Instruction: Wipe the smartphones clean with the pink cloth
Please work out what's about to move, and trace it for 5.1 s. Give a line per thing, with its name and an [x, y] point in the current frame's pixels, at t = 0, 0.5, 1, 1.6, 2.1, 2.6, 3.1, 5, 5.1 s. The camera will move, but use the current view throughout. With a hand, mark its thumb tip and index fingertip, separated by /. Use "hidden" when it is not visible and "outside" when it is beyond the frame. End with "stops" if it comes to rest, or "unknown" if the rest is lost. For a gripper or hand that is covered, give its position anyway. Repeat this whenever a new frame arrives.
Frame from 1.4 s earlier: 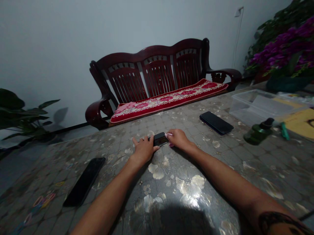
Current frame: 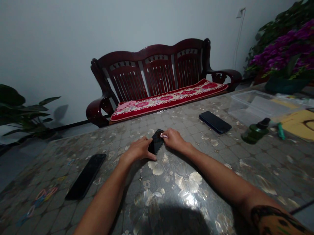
small pink cloth: [163, 136] [161, 138] [166, 132] [163, 135] [154, 149] [156, 148] [165, 132] [157, 128] [160, 126]
left hand: [155, 159]/[153, 143] [148, 161]/[154, 142] [152, 160]/[153, 143] [153, 159]/[154, 144] [151, 158]/[154, 142] [150, 158]/[154, 142] [160, 157]/[153, 143] unknown
right hand: [164, 137]/[161, 137] [162, 140]/[160, 141] [166, 134]/[164, 134] [163, 137]/[161, 138] [158, 152]/[155, 154] [160, 150]/[157, 152] [166, 135]/[164, 136] [158, 133]/[154, 133] [161, 130]/[157, 130]

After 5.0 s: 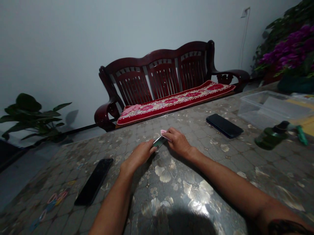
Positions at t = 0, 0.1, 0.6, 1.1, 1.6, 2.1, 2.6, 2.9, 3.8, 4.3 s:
silver-blue smartphone with stickers: hidden [158, 143] [162, 139] [162, 136] [159, 139] [157, 141] [157, 142] [160, 145] [154, 141] [154, 141]
small pink cloth: [163, 133] [167, 131] [173, 131] [173, 129] [169, 132] [170, 129] [171, 126] [171, 127] [156, 134] [155, 134]
right hand: [165, 138]/[160, 137] [168, 135]/[163, 134] [173, 133]/[168, 131] [171, 131]/[166, 129] [169, 132]/[162, 129] [168, 129]/[164, 128] [173, 127]/[165, 123] [171, 127]/[164, 124] [163, 140]/[151, 141] [162, 139]/[151, 141]

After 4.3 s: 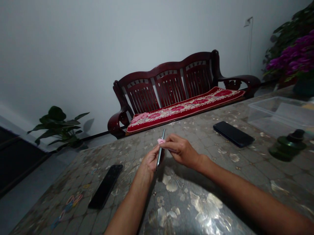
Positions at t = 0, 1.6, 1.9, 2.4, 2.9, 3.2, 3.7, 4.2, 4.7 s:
silver-blue smartphone with stickers: [161, 148] [170, 160] stops
small pink cloth: [161, 142] [171, 154] [172, 153] [172, 153] [171, 149] [171, 150] [170, 154] [168, 157] [169, 164]
left hand: [163, 145]/[162, 142] [165, 153]/[158, 147] [163, 155]/[161, 150] [174, 170]/[167, 156] [170, 172]/[166, 156] stops
right hand: [168, 147]/[158, 148] [174, 156]/[173, 158] [174, 156]/[173, 157] [174, 155]/[173, 156] [173, 150]/[172, 152] [173, 150]/[172, 153] [173, 153]/[173, 156] [172, 159]/[171, 162] [173, 165]/[173, 168]

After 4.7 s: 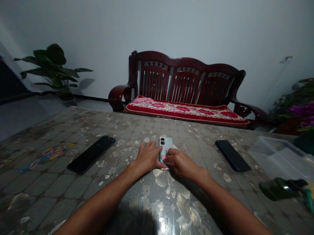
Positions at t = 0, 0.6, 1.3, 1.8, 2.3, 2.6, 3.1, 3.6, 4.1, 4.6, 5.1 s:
small pink cloth: [164, 159] [170, 147] [170, 154] [168, 161] [163, 159] [172, 146] [170, 153] [170, 142] [173, 139] [175, 142] [170, 142]
left hand: [164, 167]/[162, 149] [164, 168]/[162, 148] [163, 168]/[162, 148] [163, 167]/[162, 148] [163, 168]/[162, 149] [163, 167]/[162, 148] [162, 167]/[162, 148] [163, 167]/[163, 148] [161, 169]/[164, 149] [154, 169]/[165, 151] [170, 172]/[166, 155]
right hand: [168, 161]/[167, 164] [171, 150]/[168, 151] [173, 156]/[171, 160] [172, 164]/[171, 169] [168, 163]/[165, 167] [172, 146]/[172, 147] [175, 155]/[171, 157] [171, 142]/[170, 144] [173, 140]/[172, 143] [176, 143]/[174, 144] [175, 144]/[171, 145]

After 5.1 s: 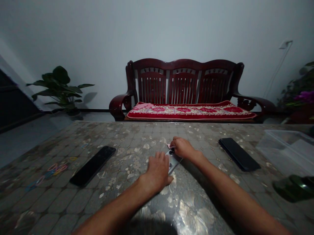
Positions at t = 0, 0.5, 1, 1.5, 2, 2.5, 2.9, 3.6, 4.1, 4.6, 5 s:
silver-blue smartphone with stickers: [168, 164] [162, 169] [163, 169] [162, 171] [161, 173] [160, 175] [159, 175] [159, 174] [162, 172] [166, 166] [167, 166]
small pink cloth: [170, 146] [171, 154] [157, 151] [166, 159] [164, 158] [160, 154] [171, 169] [176, 177] [179, 168] [177, 158] [179, 160]
left hand: [172, 178]/[167, 160] [172, 187]/[166, 160] [168, 189]/[166, 160] [161, 190]/[165, 163] [155, 191]/[163, 166] [150, 185]/[161, 169] [149, 183]/[160, 170] [150, 183]/[162, 170] [156, 180]/[166, 165] [168, 176]/[167, 160] [169, 177]/[167, 160]
right hand: [175, 148]/[172, 149] [172, 155]/[171, 157] [163, 153]/[157, 152] [166, 160]/[165, 162] [164, 162]/[163, 164] [161, 155]/[160, 158] [172, 173]/[173, 176] [179, 182]/[178, 187] [183, 170]/[181, 174] [182, 163]/[178, 163] [182, 166]/[179, 166]

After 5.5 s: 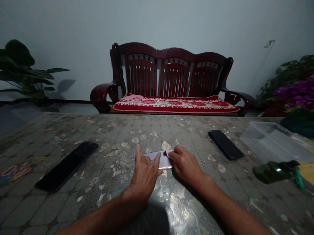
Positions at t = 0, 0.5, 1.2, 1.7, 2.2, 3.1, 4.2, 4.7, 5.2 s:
silver-blue smartphone with stickers: [157, 160] [157, 160] [157, 161] [158, 161] [158, 161] [157, 162] [157, 161] [160, 159] [158, 154]
small pink cloth: [169, 153] [168, 152] [169, 157] [171, 149] [170, 156] [165, 160] [169, 156] [172, 155] [172, 145]
left hand: [160, 170]/[158, 154] [160, 170]/[158, 154] [159, 170]/[159, 153] [159, 170]/[158, 153] [158, 169]/[158, 153] [159, 169]/[158, 154] [158, 169]/[159, 153] [154, 166]/[160, 153] [153, 158]/[159, 154]
right hand: [173, 159]/[169, 158] [172, 158]/[168, 156] [175, 160]/[170, 161] [177, 153]/[170, 151] [175, 162]/[171, 162] [170, 163]/[168, 165] [174, 162]/[171, 164] [178, 159]/[172, 160] [177, 151]/[172, 150]

